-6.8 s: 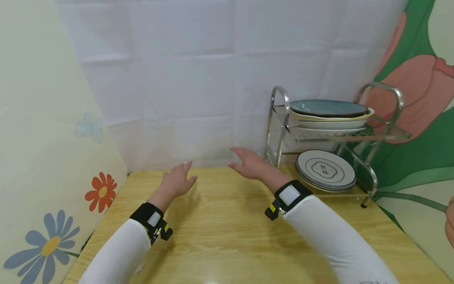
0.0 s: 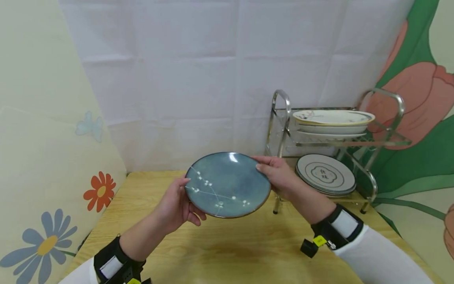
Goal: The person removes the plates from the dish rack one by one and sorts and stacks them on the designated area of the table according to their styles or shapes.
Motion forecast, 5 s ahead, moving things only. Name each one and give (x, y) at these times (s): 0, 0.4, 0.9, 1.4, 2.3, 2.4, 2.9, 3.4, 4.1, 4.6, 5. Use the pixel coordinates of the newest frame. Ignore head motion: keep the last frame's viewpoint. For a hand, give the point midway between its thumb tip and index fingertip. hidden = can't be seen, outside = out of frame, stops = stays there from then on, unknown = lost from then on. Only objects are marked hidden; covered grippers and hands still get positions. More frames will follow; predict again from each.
blue-gray plate with white blossoms: hidden (223, 194) (221, 195) (209, 182) (165, 170) (162, 173) (155, 180) (153, 185) stops

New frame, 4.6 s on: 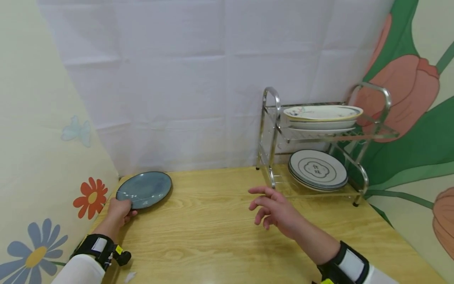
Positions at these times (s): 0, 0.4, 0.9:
right hand: (260, 196) (269, 192) (279, 180)

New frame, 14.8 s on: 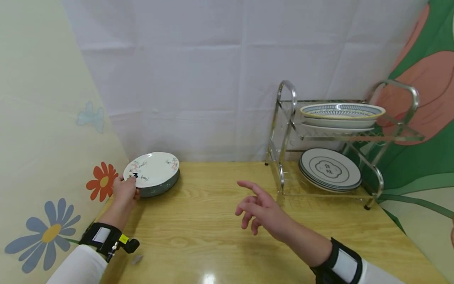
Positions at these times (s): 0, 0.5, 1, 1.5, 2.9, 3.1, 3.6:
white floral plate: (151, 170) (150, 175) (151, 176) stops
left hand: (139, 176) (140, 181) (140, 183) (141, 183) (141, 190) (142, 190) (136, 184)
right hand: (247, 194) (248, 196) (248, 198) (248, 198) (262, 189) (272, 172) (303, 125)

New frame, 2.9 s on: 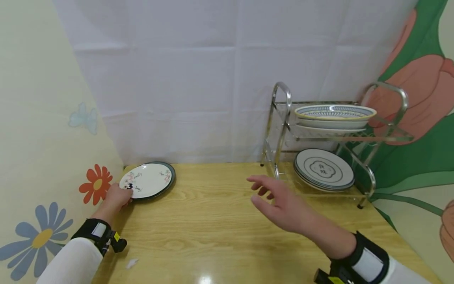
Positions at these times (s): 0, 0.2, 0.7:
right hand: (258, 189) (267, 173) (298, 126)

